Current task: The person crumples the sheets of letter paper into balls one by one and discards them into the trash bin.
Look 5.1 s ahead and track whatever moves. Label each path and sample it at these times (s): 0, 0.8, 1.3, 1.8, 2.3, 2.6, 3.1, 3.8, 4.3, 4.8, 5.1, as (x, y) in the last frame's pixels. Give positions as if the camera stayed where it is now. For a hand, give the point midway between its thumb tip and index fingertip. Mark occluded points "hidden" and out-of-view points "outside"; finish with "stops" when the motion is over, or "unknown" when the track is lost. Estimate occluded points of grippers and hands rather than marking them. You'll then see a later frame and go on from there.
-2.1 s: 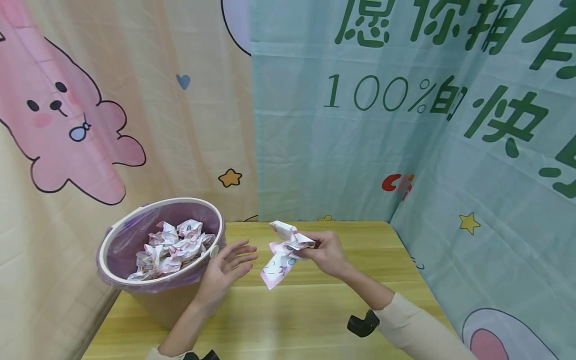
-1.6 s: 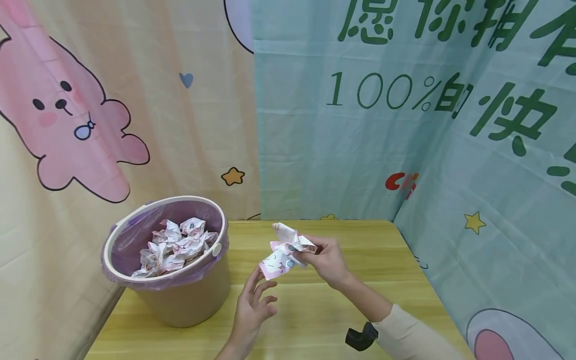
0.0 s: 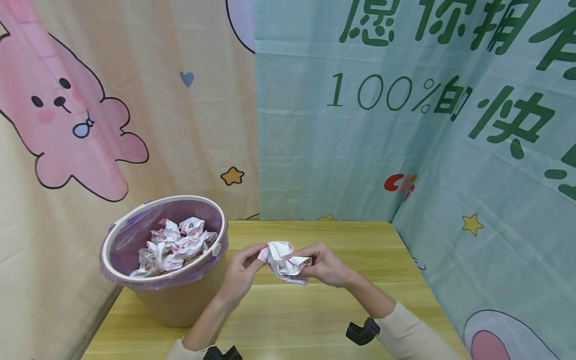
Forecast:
white and pink patterned letter paper: (284, 262) (278, 265) (278, 269) (279, 270) (284, 271) (287, 271) (281, 270) (277, 274) (281, 268) stops
left hand: (267, 253) (269, 256) (269, 262) (267, 266) (274, 272) (277, 272) (276, 268) stops
right hand: (287, 270) (284, 274) (280, 271) (278, 261) (283, 273) (286, 272) (280, 270) (282, 285) (279, 269) stops

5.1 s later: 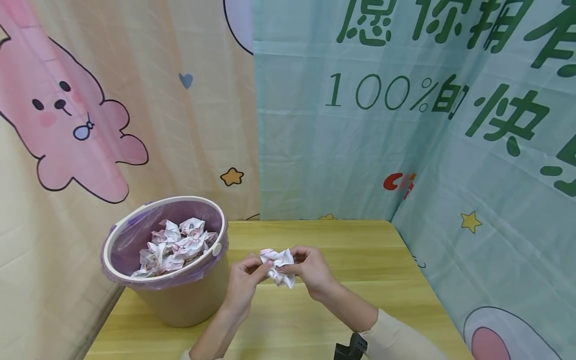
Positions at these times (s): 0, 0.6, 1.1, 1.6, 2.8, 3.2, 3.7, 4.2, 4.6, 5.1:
white and pink patterned letter paper: (278, 267) (279, 263) (278, 257) (285, 268) (283, 267) (281, 269) (284, 277) (283, 278) (280, 271) (280, 272)
left hand: (272, 265) (277, 267) (272, 259) (276, 268) (278, 271) (277, 273) (279, 281) (281, 278) (274, 273) (264, 271)
right hand: (277, 266) (277, 260) (276, 262) (278, 275) (281, 262) (280, 268) (283, 285) (282, 277) (280, 277) (285, 268)

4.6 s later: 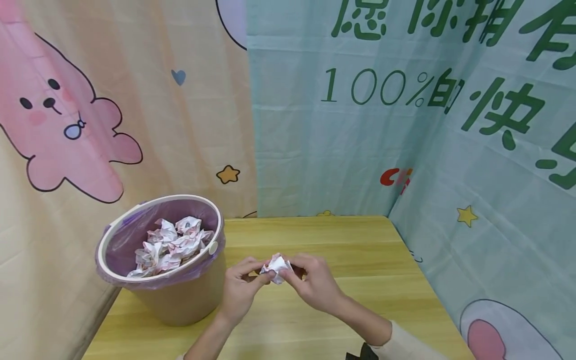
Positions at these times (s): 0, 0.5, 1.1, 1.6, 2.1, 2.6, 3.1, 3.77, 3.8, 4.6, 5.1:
white and pink patterned letter paper: (277, 268) (277, 269) (279, 263) (278, 268) (275, 265) (275, 269) (274, 267) (280, 269) (280, 268) (282, 237) (267, 208)
left hand: (271, 271) (261, 268) (270, 267) (273, 274) (273, 273) (271, 273) (268, 271) (276, 272) (276, 271) (260, 238) (170, 223)
right hand: (277, 274) (282, 265) (278, 262) (274, 269) (273, 267) (273, 282) (271, 274) (276, 280) (277, 279) (284, 240) (267, 209)

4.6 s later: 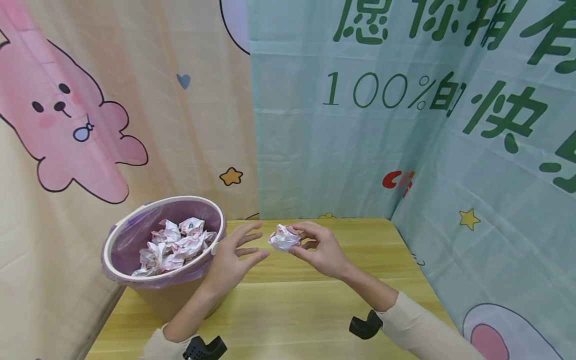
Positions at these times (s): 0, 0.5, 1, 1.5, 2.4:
white and pink patterned letter paper: (284, 238) (268, 209) (227, 195) (189, 204) (171, 260)
left hand: (262, 239) (175, 223) (96, 248) (104, 256) (103, 257)
right hand: (285, 240) (269, 210) (227, 194) (188, 202) (161, 225)

